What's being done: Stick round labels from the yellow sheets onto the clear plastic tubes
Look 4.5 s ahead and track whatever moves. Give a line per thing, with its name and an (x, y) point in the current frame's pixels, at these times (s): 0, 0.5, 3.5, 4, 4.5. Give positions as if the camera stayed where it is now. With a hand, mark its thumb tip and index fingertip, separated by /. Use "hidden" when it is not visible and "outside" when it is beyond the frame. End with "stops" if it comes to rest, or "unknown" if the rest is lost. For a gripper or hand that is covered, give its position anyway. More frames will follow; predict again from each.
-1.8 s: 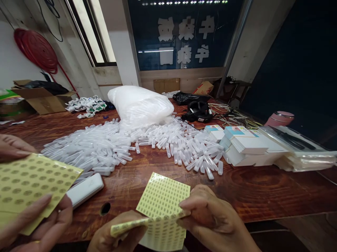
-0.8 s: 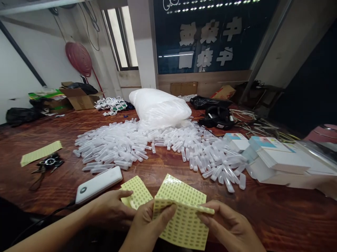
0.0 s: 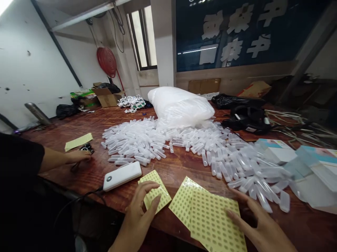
large yellow sheet of round labels: (216, 221) (209, 200) stops
small yellow sheet of round labels: (156, 190) (153, 192) hidden hidden (182, 209)
left hand: (157, 195)/(158, 187) (150, 199)/(151, 189) unknown
right hand: (229, 205)/(228, 192) (164, 197)/(167, 179) unknown

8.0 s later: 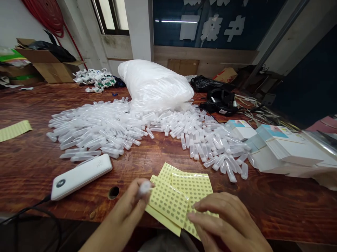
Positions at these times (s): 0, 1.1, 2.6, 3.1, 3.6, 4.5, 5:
small yellow sheet of round labels: (168, 204) (167, 210) (172, 227) (172, 228) (174, 230) (172, 195) (172, 195)
clear plastic tube: (144, 188) (158, 186) (158, 223) (158, 213) (160, 216) (160, 193) (160, 183)
left hand: (152, 193)/(155, 188) (163, 196)/(162, 188) (166, 230)/(170, 238) (171, 224)/(163, 233) (171, 228)/(166, 235) (155, 131)/(151, 128) (169, 186)/(172, 183)

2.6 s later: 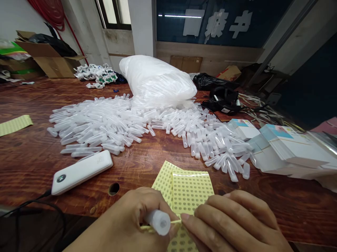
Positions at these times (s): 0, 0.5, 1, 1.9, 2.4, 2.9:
small yellow sheet of round labels: (173, 225) (173, 226) (175, 229) (174, 194) stops
clear plastic tube: (158, 221) (158, 211) (160, 214) (161, 191) (161, 180) (169, 206)
clear plastic tube: hidden hidden hidden hidden (173, 177) (184, 203)
left hand: (166, 228)/(171, 237) (171, 222)/(164, 231) (172, 226)/(166, 233) (156, 129)/(152, 125) (170, 184)/(173, 181) (178, 219)/(182, 211)

